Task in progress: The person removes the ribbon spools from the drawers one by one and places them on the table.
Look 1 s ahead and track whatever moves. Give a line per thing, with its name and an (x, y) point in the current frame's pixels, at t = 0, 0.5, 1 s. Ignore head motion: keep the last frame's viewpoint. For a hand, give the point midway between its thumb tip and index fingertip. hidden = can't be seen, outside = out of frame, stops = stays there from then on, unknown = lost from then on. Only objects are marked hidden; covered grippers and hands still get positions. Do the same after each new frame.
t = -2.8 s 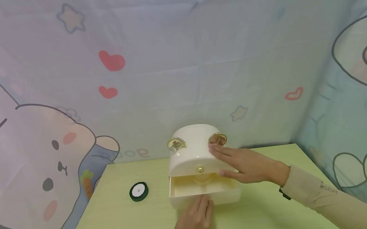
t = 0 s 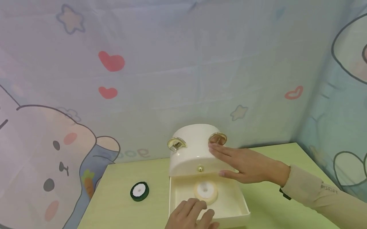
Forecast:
left hand: (211, 211) (206, 194) unknown

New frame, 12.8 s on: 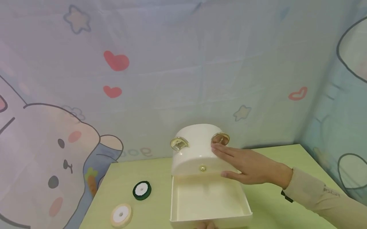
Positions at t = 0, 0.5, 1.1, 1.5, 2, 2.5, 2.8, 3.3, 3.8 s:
wide white middle drawer: hidden (210, 202) (208, 195) (206, 190) (205, 184) (204, 180) stops

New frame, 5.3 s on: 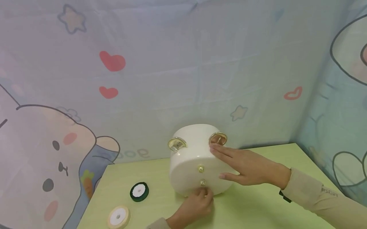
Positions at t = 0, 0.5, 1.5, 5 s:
narrow white bottom drawer: (204, 191) (204, 192) (204, 195) (209, 210)
left hand: (204, 189) (205, 189) (205, 197) unknown

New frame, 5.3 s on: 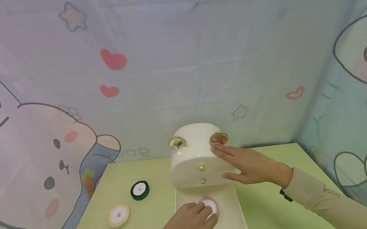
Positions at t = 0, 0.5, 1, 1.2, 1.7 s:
left hand: (211, 214) (207, 203) (209, 208) (209, 213) (207, 213)

